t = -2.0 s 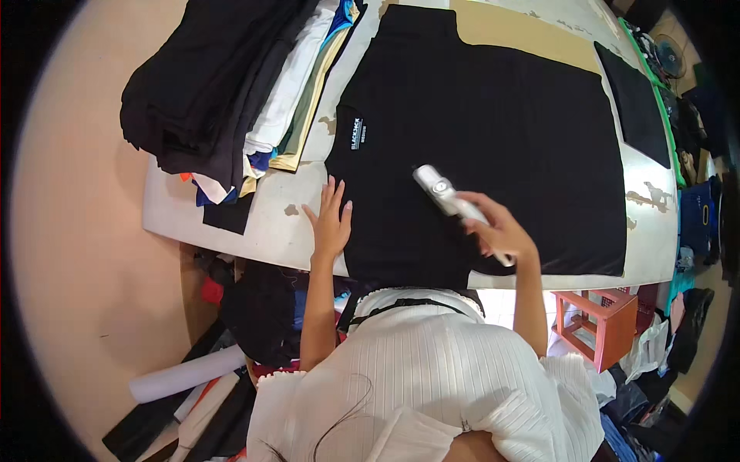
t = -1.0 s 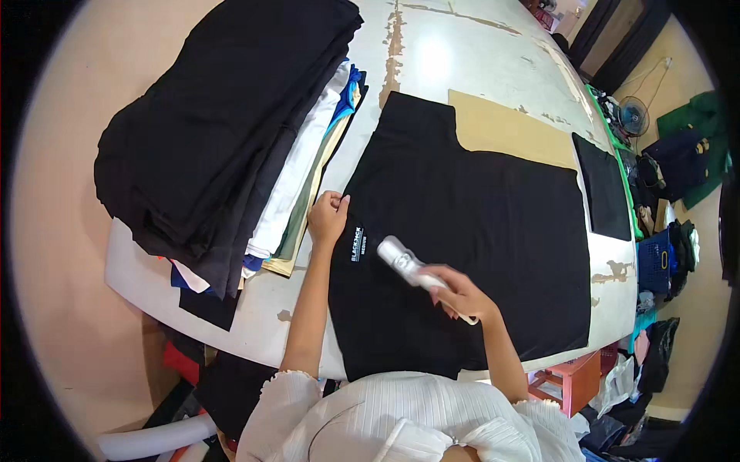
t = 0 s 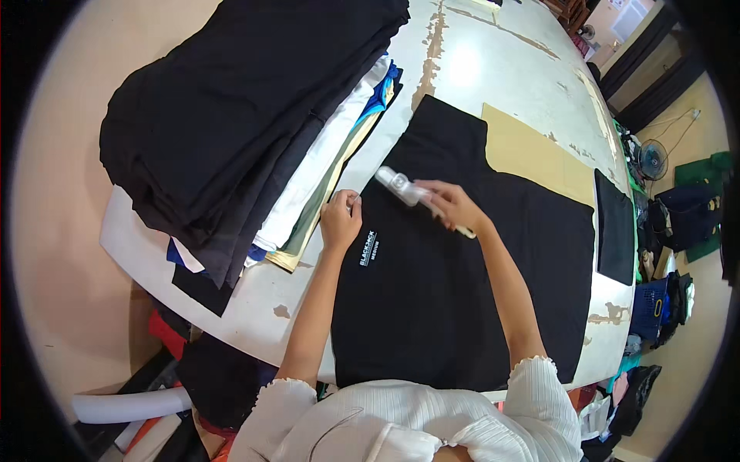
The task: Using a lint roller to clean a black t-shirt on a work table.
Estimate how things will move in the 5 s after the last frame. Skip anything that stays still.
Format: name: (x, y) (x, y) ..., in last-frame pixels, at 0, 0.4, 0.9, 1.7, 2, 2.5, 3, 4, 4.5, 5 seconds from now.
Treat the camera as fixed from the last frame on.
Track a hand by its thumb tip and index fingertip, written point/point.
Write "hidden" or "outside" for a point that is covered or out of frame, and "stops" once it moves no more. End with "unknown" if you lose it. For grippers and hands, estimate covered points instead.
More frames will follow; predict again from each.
white lint brush: (419, 196) (414, 189) (487, 198) (469, 229) (553, 241) (560, 278) (555, 309) (554, 368) (544, 349) (486, 368)
left hand: (359, 199)/(354, 196) (358, 199)/(355, 196) (408, 174)/(399, 155) (406, 175)/(396, 152) (415, 179)/(408, 156) (455, 221)/(452, 194) unknown
right hand: (430, 196)/(418, 185) (424, 192)/(415, 180) (492, 198)/(490, 187) (488, 229)/(480, 217) (551, 235)/(556, 227) (559, 274)/(564, 265) (554, 306)/(559, 297) (559, 364)/(564, 358) (545, 357)/(547, 346) (500, 373)/(491, 362)

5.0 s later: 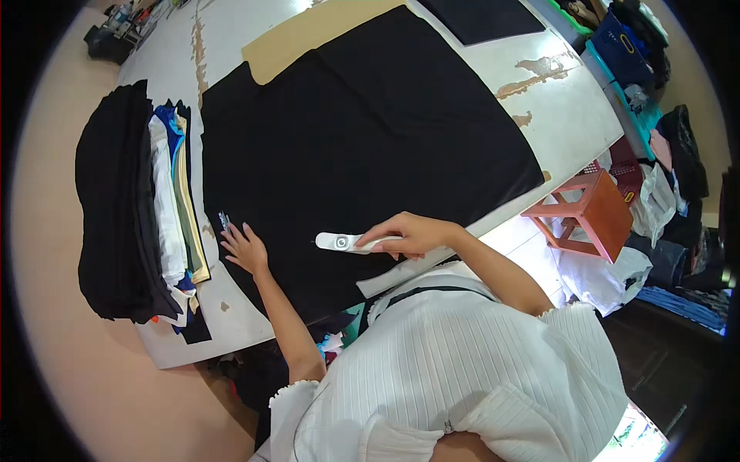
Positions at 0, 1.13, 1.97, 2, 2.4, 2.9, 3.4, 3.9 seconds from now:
white lint brush: (361, 244) (461, 89) (350, 107) (353, 84) (325, 104) (355, 80) (353, 67) (387, 54)
right hand: (383, 238)/(366, 233) (461, 102)/(454, 88) (353, 103)/(339, 101) (357, 84)/(345, 81) (328, 96)/(313, 97) (362, 73)/(350, 73) (358, 58)/(348, 59) (397, 45)/(387, 46)

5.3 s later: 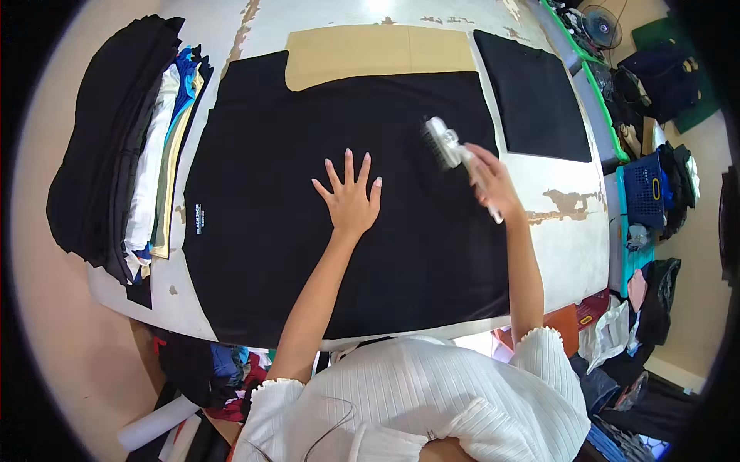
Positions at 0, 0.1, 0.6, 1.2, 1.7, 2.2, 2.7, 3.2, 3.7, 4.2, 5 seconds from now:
white lint brush: (461, 159) (505, 146) (511, 172) (429, 229) (461, 271) (465, 202) (486, 143) (506, 155) (459, 107) (405, 121) (447, 147)
right hand: (473, 162)/(466, 151) (501, 147)/(499, 136) (507, 176)/(506, 161) (449, 233)/(440, 217) (480, 274)/(468, 261) (473, 208)/(465, 193) (486, 147)/(483, 135) (505, 159)/(503, 146) (467, 106)/(460, 97) (417, 114)/(407, 107) (456, 157)/(451, 144)

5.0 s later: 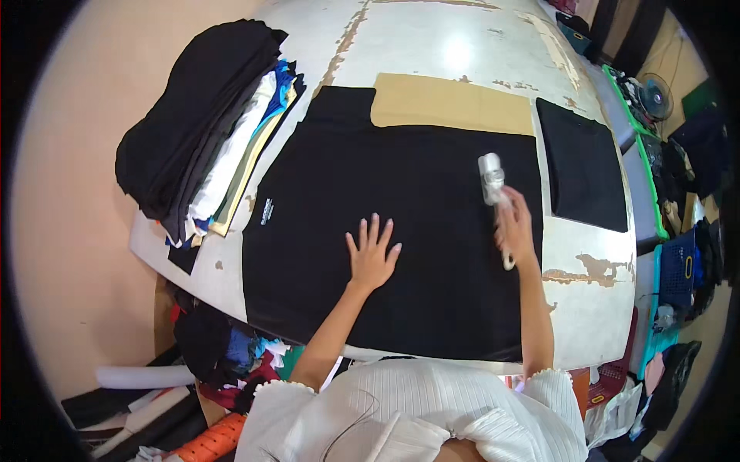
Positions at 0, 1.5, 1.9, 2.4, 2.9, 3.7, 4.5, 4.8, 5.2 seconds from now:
white lint brush: (499, 200) (312, 245) (274, 251) (276, 269) (361, 306) (468, 365) (492, 285) (401, 257) (396, 237)
left hand: (398, 246)/(389, 220) (259, 277)/(261, 279) (239, 254)/(247, 256) (257, 238)/(256, 237) (255, 237)/(250, 234) (292, 254)/(284, 232) (301, 236)/(289, 220) (357, 250)/(345, 222) (286, 206)/(271, 196)
right hand: (505, 210)/(504, 198) (309, 256)/(309, 240) (272, 263)/(271, 247) (277, 281)/(279, 265) (361, 316)/(370, 298) (466, 366)/(481, 357) (487, 283)/(497, 271) (409, 260)/(407, 246) (410, 236)/(405, 219)

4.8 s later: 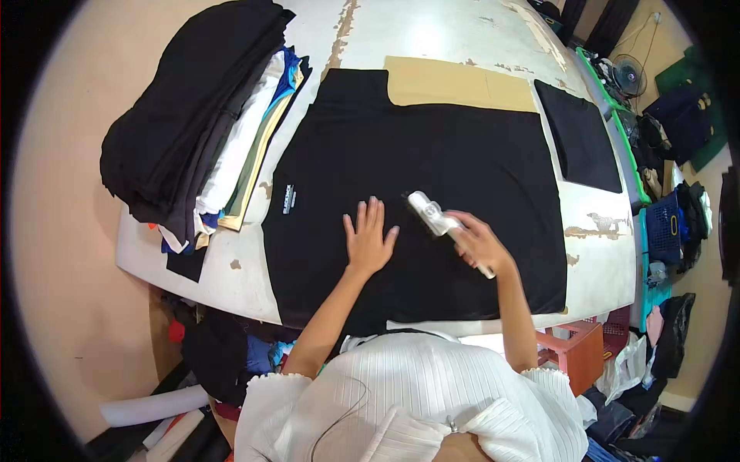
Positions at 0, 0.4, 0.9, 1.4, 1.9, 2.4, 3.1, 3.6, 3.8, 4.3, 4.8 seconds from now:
white lint brush: (447, 228) (439, 209) (433, 169) (398, 183) (350, 214) (319, 219) (339, 176) (329, 128) (321, 140) (347, 168) (359, 204)
left hand: (393, 229)/(377, 202) (304, 193)/(284, 185) (276, 189)/(269, 187) (279, 186)/(268, 190) (282, 182)/(270, 188) (283, 181)/(279, 183) (284, 188)/(281, 189) stops
right hand: (458, 229)/(450, 217) (454, 206)/(444, 192) (444, 162)/(435, 153) (412, 171)/(399, 164) (356, 212)/(344, 202) (321, 216)/(315, 204) (344, 176)/(338, 168) (329, 130)/(326, 123) (326, 137)/(321, 130) (357, 159)/(352, 151) (370, 192)/(364, 184)

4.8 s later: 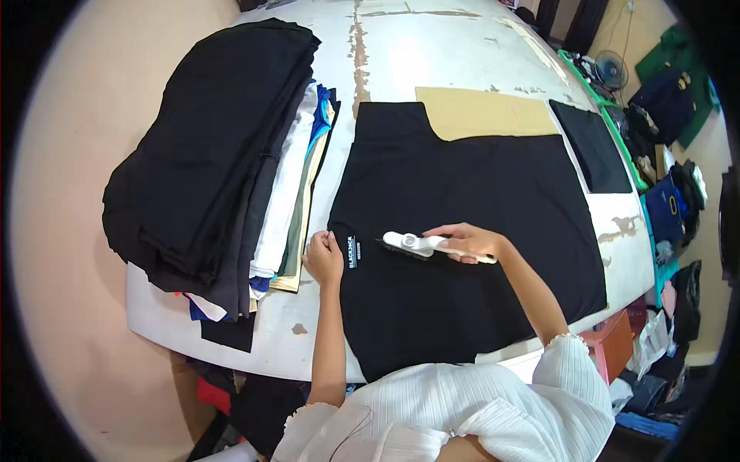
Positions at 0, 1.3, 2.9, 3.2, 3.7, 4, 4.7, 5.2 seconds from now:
white lint brush: (430, 246) (399, 295) (554, 318) (522, 297) (603, 267) (499, 298) (508, 239) (523, 191)
left hand: (329, 235)/(326, 236) (332, 288)/(329, 284) (365, 290)/(343, 271) (376, 275)/(345, 262) (376, 267)/(345, 261) (366, 269)/(336, 265) (409, 208)/(383, 197) unknown
right hand: (443, 234)/(430, 225) (399, 314)/(393, 289) (558, 324)/(557, 310) (528, 309)/(532, 291) (596, 269)/(599, 259) (510, 304)/(503, 284) (516, 245)/(510, 227) (527, 197)/(525, 182)

